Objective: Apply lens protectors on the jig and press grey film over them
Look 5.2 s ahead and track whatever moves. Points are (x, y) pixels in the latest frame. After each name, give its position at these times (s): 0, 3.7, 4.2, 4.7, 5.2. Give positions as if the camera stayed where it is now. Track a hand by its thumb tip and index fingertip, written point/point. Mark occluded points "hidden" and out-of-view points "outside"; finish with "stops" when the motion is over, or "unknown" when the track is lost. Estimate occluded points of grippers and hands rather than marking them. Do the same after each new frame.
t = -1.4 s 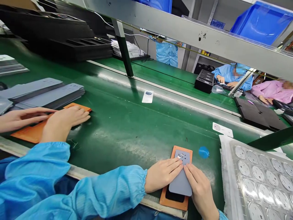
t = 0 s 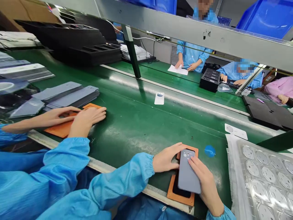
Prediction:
white phone back panel with grey inner side: (189, 172) (206, 115) stops
white phone back panel with grey inner side: (159, 98) hidden (169, 127) stops
round white lens protector: hidden (198, 157) (191, 152) (187, 157) (186, 156)
right hand: (197, 173)/(190, 161) (199, 160)/(198, 161) (192, 152)/(192, 154) (187, 153)/(190, 153) (191, 154)/(192, 152)

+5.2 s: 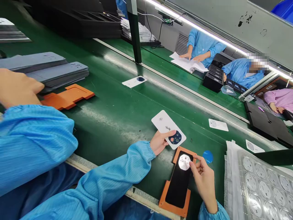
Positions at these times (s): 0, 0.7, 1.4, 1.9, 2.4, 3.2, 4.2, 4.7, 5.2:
white phone back panel with grey inner side: (168, 129) (178, 138) (184, 149) (182, 151) (183, 152) (185, 154) (185, 147) (189, 157) (178, 139)
left hand: (177, 131)/(175, 131) (185, 140)/(183, 142) (188, 153)/(189, 157) (188, 153)/(191, 147) (189, 154)/(187, 156) (190, 156)/(193, 149) (186, 149)/(187, 145) (191, 162)/(196, 152) (184, 141)/(184, 138)
right hand: (191, 162)/(191, 158) (190, 160)/(189, 155) (194, 152)/(191, 151) (195, 152)/(193, 152) (197, 153)/(195, 153) (199, 154)/(196, 153) (204, 154)/(202, 153) (199, 156)/(196, 155) (217, 161)/(215, 162)

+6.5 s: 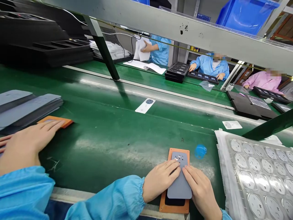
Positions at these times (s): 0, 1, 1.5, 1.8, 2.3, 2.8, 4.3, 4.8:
white phone back panel with grey inner side: (179, 176) (177, 177) (177, 177) (179, 179) (194, 174) (198, 172) (211, 124) (211, 124)
white phone back panel with grey inner side: (145, 106) (145, 106) (145, 106) (145, 106) (145, 106) (145, 106) (158, 132) (160, 136)
left hand: (175, 172)/(179, 169) (168, 176)/(176, 165) (168, 182)/(176, 169) (167, 180)/(177, 161) (185, 177)/(187, 178) (179, 170)/(179, 174) (155, 127)/(158, 125) (168, 140)/(167, 138)
right hand: (190, 179)/(183, 170) (191, 179)/(180, 164) (191, 186)/(180, 168) (190, 182)/(180, 171) (198, 175)/(199, 173) (189, 176)/(190, 171) (268, 150)/(271, 152) (236, 170)/(238, 154)

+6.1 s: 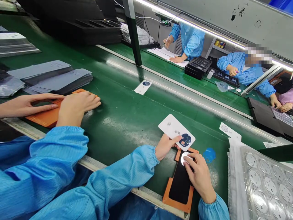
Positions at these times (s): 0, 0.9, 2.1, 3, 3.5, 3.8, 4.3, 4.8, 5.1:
white phone back panel with grey inner side: (177, 132) (188, 150) (185, 140) (188, 174) (185, 178) (185, 177) (185, 177) (199, 176) (208, 174)
left hand: (183, 137)/(183, 136) (189, 154)/(196, 148) (183, 145)/(187, 141) (180, 169)/(186, 167) (178, 168)/(184, 162) (178, 170)/(183, 163) (179, 172)/(183, 165) (182, 167)/(188, 148) (200, 175)/(200, 175)
right hand: (187, 163)/(184, 159) (196, 152)/(194, 151) (222, 163)/(222, 171) (197, 179)/(192, 168) (195, 177)/(189, 163) (195, 180)/(189, 164) (196, 185)/(189, 166) (202, 180)/(197, 170) (211, 175)/(209, 177)

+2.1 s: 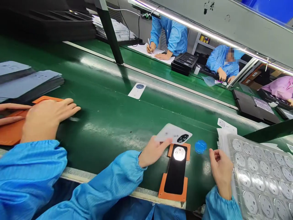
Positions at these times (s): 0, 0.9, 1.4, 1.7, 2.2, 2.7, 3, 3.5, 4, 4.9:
white phone back panel with grey inner side: (174, 134) (180, 167) (177, 171) (178, 170) (178, 170) (191, 167) (198, 163) (199, 164) (204, 130) (214, 120)
left hand: (172, 139)/(176, 136) (172, 163)/(178, 160) (171, 163)/(176, 156) (170, 165)/(175, 157) (172, 166)/(175, 159) (173, 161)/(178, 143) (189, 165)/(190, 165) (189, 163)/(188, 166) (175, 142)/(174, 139) unknown
right hand: (211, 151)/(211, 158) (189, 169)/(183, 161) (187, 168)/(181, 156) (187, 171)/(181, 157) (189, 175)/(181, 159) (193, 169)/(187, 161) (201, 163)/(200, 166) (201, 165)/(198, 166) (193, 133)/(195, 128) (256, 193)/(252, 184)

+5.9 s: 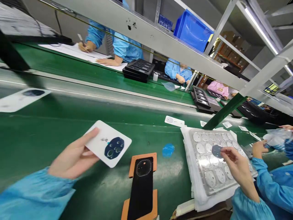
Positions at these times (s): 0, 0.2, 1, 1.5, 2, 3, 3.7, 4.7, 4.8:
white phone back panel with grey inner side: hidden (116, 159) (89, 154) (99, 157) (116, 162) (123, 165) (125, 165) (136, 187) (137, 186)
round white lens protector: (217, 151) (180, 157) (134, 171) (127, 175) (127, 175) (127, 175) (127, 175) hidden hidden
right hand: (222, 154)/(222, 152) (189, 165)/(186, 154) (144, 162)/(147, 159) (142, 165)/(140, 163) (142, 157)/(140, 157) (147, 155)/(145, 157) (143, 157)/(141, 159) (155, 180)/(146, 175) (155, 180)/(146, 175)

